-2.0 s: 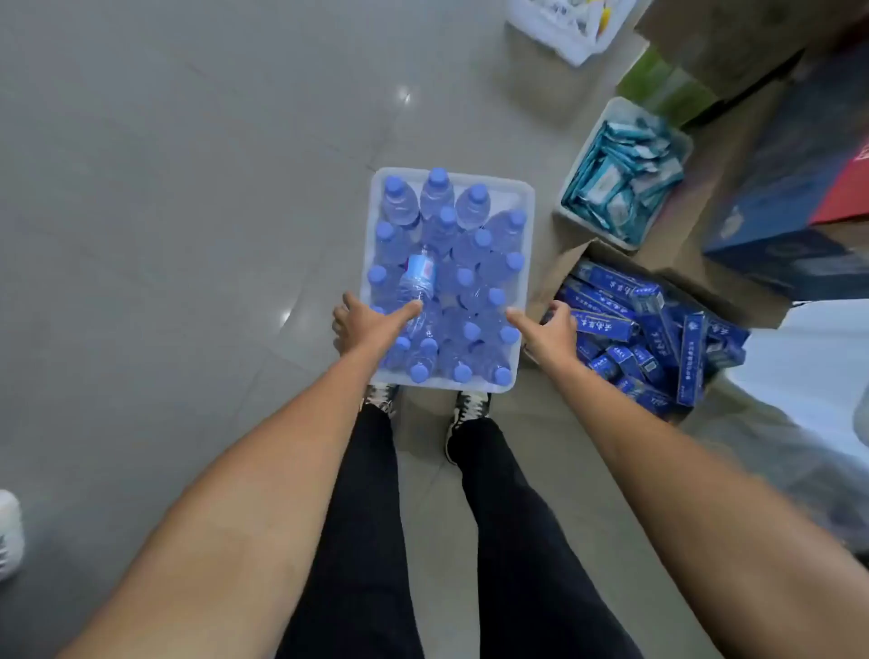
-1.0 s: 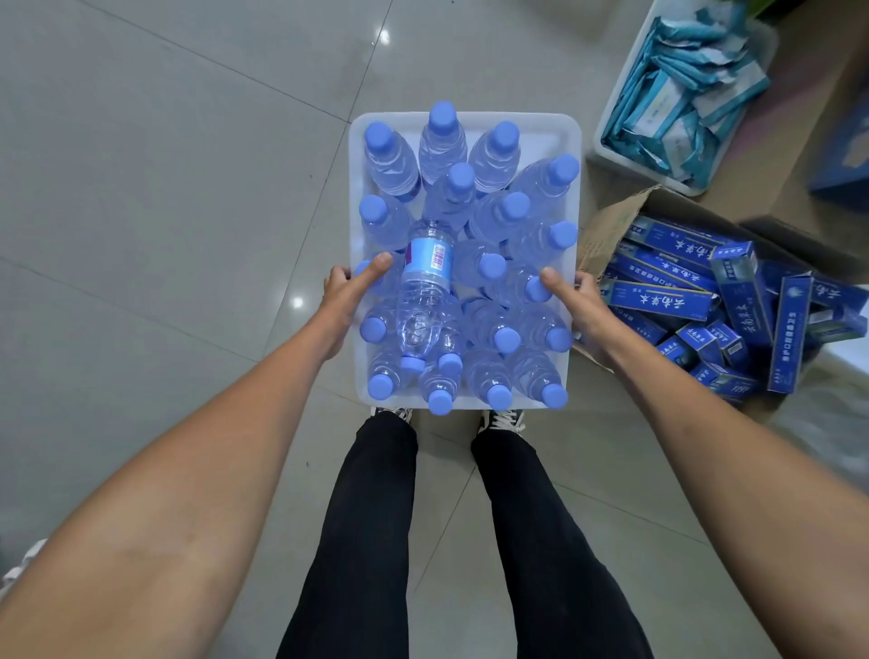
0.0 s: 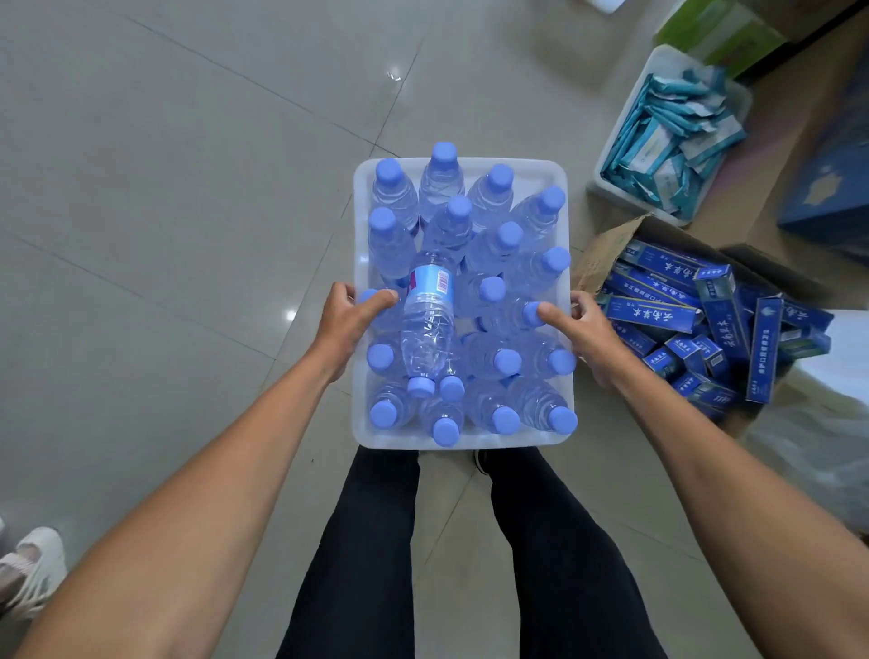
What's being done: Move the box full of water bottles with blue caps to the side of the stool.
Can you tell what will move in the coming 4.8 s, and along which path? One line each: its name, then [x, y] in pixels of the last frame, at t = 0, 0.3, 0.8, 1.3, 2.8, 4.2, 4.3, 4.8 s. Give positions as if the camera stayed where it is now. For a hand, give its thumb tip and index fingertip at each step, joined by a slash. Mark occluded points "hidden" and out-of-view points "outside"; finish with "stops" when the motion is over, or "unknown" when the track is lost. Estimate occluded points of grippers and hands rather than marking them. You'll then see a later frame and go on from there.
white bin of blue-capped water bottles: [463, 302] [418, 313] hidden hidden outside outside outside outside
left hand: [394, 291]/[366, 296] [319, 313]/[295, 312] unknown

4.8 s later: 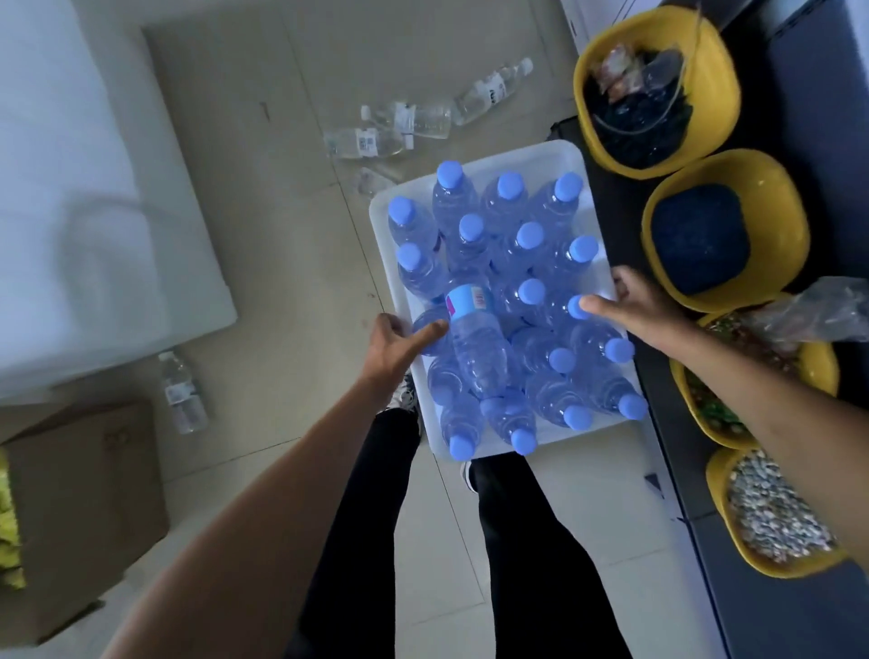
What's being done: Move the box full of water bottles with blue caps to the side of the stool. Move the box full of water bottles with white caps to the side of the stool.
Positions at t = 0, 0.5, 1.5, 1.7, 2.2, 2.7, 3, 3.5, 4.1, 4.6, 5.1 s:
left hand: [447, 324]/[412, 336] [452, 321]/[415, 318] [391, 302]/[331, 284] [183, 386]/[154, 355] outside outside outside outside outside outside outside
right hand: [580, 302]/[594, 295] [584, 286]/[575, 277] [525, 302]/[570, 227] [396, 330]/[443, 209] outside outside outside outside outside outside outside

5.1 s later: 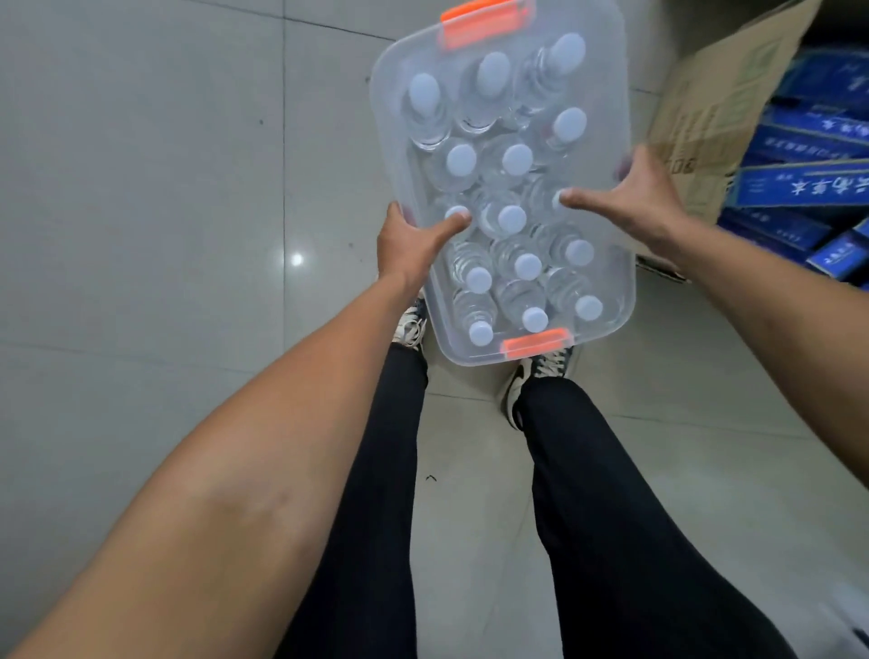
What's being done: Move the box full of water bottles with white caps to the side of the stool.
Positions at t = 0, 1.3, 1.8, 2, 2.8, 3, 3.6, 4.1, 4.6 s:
clear box with orange latches: [509, 183] hidden hidden outside outside outside outside outside outside
white-capped water bottle: [458, 166] hidden hidden hidden outside outside outside outside outside
white-capped water bottle: [511, 164] hidden hidden hidden outside outside outside outside outside
white-capped water bottle: [485, 92] hidden hidden hidden outside outside outside outside outside
white-capped water bottle: [557, 135] hidden hidden hidden outside outside outside outside outside

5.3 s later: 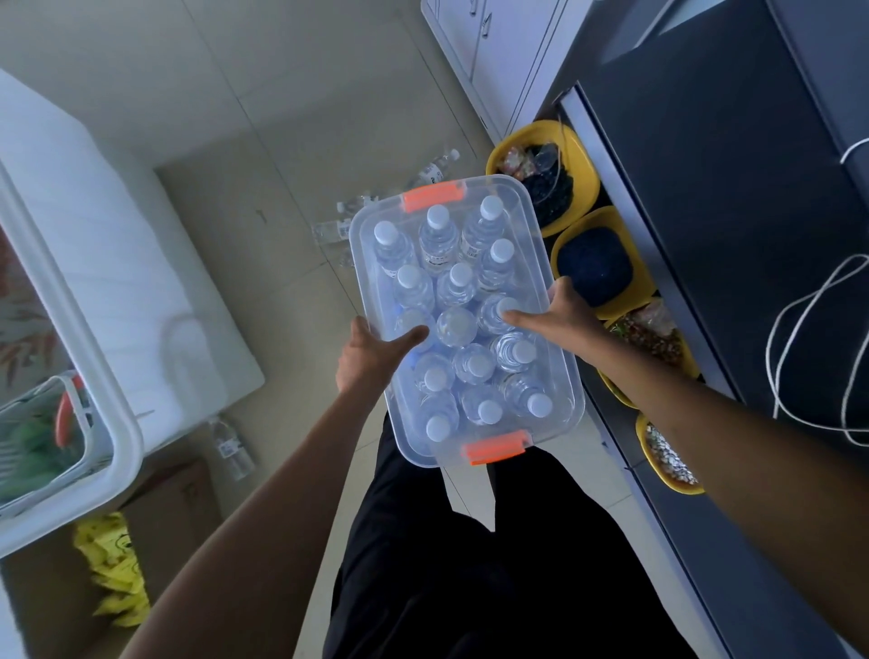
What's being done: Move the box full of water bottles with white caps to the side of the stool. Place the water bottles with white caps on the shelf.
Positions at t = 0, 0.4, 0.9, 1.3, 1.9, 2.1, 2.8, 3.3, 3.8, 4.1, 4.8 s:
clear box with orange latches: [466, 321] [466, 327] [500, 382] [570, 486] outside [632, 640] [569, 491] [559, 478] [586, 446] stops
white-capped water bottle: [411, 287] [413, 286] [441, 300] [495, 386] [582, 546] [579, 551] [546, 451] [537, 444] [534, 440] [542, 444] [676, 609]
white-capped water bottle: [458, 284] [458, 290] [489, 310] [543, 394] [618, 557] [610, 561] [564, 461] [556, 451] [553, 447] [558, 453] [735, 630]
white-capped water bottle: [439, 235] [440, 238] [468, 258] [526, 336] [619, 512] [612, 523] [569, 438] [559, 428] [559, 430] [559, 430] hidden
white-capped water bottle: [497, 264] [494, 268] [528, 287] [590, 366] [661, 559] [647, 563] [585, 462] [576, 453] [577, 449] hidden hidden
left hand: [424, 327]/[376, 341] [419, 321]/[385, 343] [427, 338]/[384, 369] [483, 437]/[435, 459] [567, 583]/[521, 597] [566, 583]/[524, 592] [534, 465]/[512, 467] [530, 466]/[505, 461] [543, 449]/[543, 430] [544, 445]/[543, 431] [702, 625]/[673, 584]
right hand: [501, 312]/[545, 299] [501, 307]/[543, 308] [544, 325]/[583, 341] [622, 395]/[656, 422] [715, 602]/[694, 608] [697, 600]/[682, 616] [581, 484]/[594, 493] [584, 474]/[589, 484] [549, 452]/[563, 439] [556, 454]/[565, 446] [733, 629]/[755, 628]

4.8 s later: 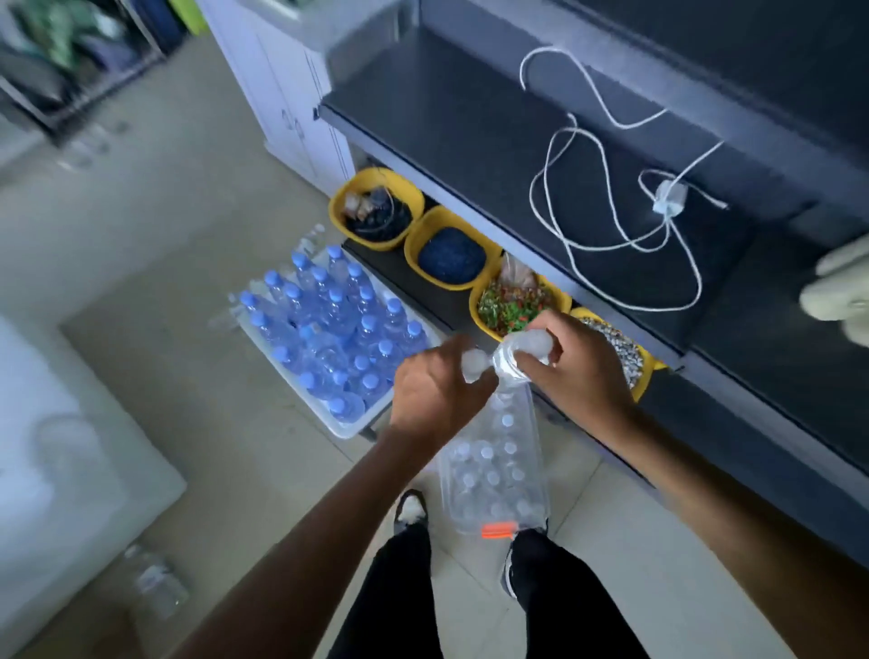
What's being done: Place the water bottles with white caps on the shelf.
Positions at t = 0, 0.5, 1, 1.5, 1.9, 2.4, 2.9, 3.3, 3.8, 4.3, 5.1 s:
white-capped water bottle: [472, 367] [596, 152] outside outside outside outside outside outside outside outside outside
white-capped water bottle: [521, 356] [813, 129] outside outside outside outside outside outside outside outside outside
left hand: [493, 364]/[468, 353] outside outside outside outside outside outside outside outside outside outside
right hand: [519, 356]/[535, 346] outside outside outside outside [783, 4]/outside outside outside outside outside outside

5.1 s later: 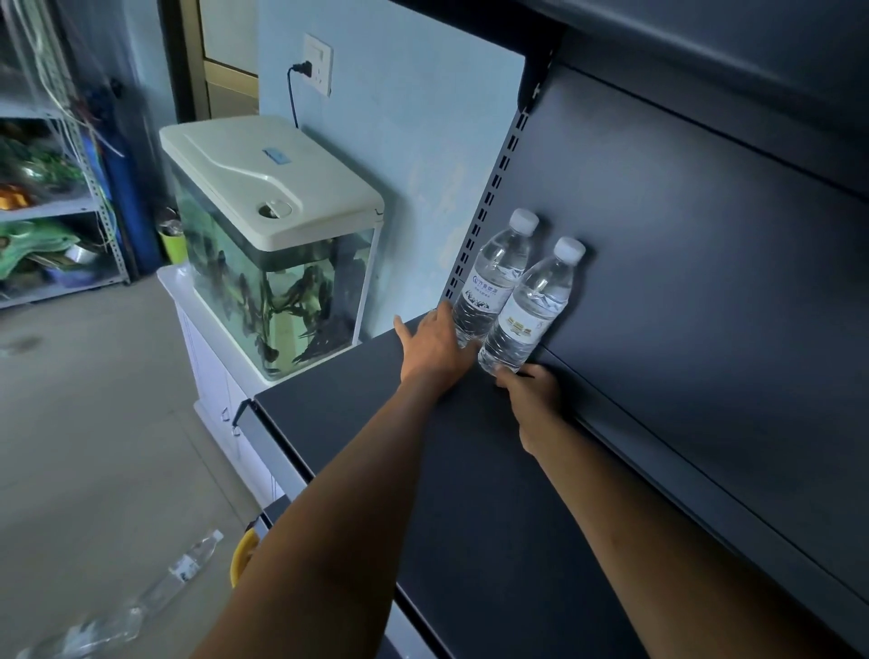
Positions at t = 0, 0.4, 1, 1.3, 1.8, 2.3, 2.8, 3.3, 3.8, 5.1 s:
white-capped water bottle: [492, 279] [467, 299] stops
white-capped water bottle: [531, 308] [505, 323] stops
left hand: [475, 337]/[453, 318] [487, 385]/[455, 342] outside outside outside outside outside outside unknown
right hand: [492, 366]/[501, 367] [508, 427]/[526, 410] outside outside outside outside outside outside unknown

